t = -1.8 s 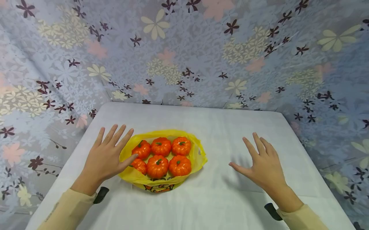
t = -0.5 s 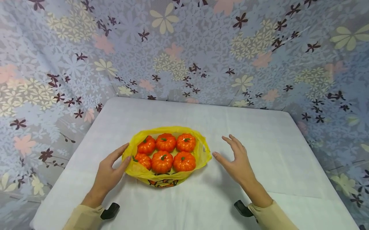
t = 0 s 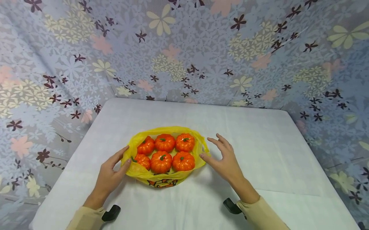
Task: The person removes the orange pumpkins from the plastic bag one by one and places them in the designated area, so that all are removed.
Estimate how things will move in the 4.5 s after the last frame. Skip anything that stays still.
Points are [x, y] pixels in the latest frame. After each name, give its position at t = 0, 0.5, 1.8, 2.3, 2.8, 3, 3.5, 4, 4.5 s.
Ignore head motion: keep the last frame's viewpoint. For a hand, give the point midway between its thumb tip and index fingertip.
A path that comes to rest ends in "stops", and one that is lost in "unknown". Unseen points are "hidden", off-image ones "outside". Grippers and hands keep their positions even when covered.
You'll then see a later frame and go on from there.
small orange pumpkin: [183, 162] [183, 162] [183, 162] [183, 162] [184, 161] [184, 161] [185, 156] [194, 146] [207, 142]
right hand: [208, 147] [199, 149] [191, 156] [190, 157] [189, 161] [188, 160] [190, 154] [198, 146] [211, 141]

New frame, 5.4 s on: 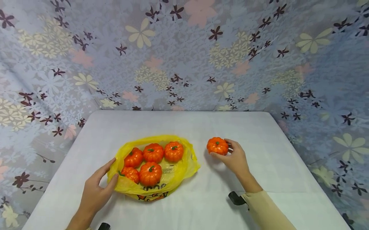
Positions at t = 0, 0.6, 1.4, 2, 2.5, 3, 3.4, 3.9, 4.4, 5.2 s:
right hand: [222, 146] [223, 141] [219, 141] [220, 141] [220, 142] [223, 131] [215, 132] [194, 140] [184, 145] [182, 150]

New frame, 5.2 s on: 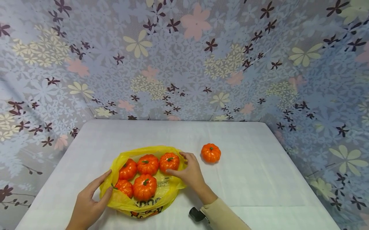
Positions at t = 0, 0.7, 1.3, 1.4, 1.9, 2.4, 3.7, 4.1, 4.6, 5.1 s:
small orange pumpkin: [170, 163] [169, 163] [169, 163] [169, 164] [170, 163] [172, 159] [196, 147] [208, 148] [221, 146] [230, 147]
right hand: [178, 161] [175, 160] [175, 162] [175, 162] [175, 162] [177, 157] [201, 146] [213, 148] [226, 145] [235, 146]

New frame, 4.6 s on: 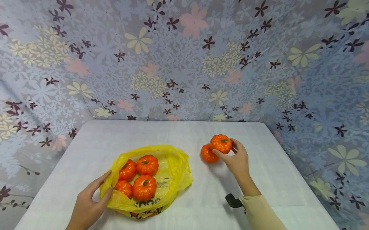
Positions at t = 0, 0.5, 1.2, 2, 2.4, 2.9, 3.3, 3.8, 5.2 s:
small orange pumpkin: [221, 144] [230, 146] [231, 151] [230, 152] stops
right hand: [226, 144] [235, 145] [237, 151] [236, 152] [235, 152] [235, 153] [237, 151] [239, 143] [201, 148]

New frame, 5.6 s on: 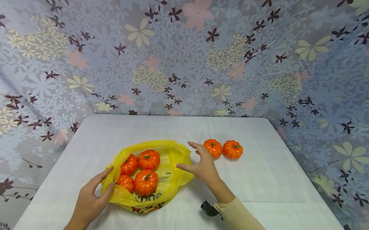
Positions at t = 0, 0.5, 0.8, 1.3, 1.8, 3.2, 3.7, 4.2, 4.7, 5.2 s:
small orange pumpkin: [146, 182] [146, 182] [146, 182] [146, 182] [147, 184] [157, 168] [172, 162] [194, 162] [214, 163] [237, 166]
right hand: [187, 153] [170, 165] [161, 170] [153, 180] [151, 183] [162, 168] [177, 162] [200, 162] [220, 163] [242, 164]

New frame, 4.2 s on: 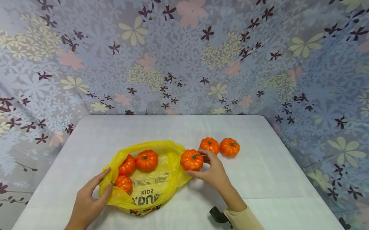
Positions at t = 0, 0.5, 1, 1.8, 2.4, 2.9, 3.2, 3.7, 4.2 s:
small orange pumpkin: [192, 161] [212, 162] [234, 164] [251, 155] [249, 149] stops
right hand: [197, 160] [218, 161] [239, 162] [257, 154] [256, 148] [255, 147] [258, 144] [244, 136] [212, 139]

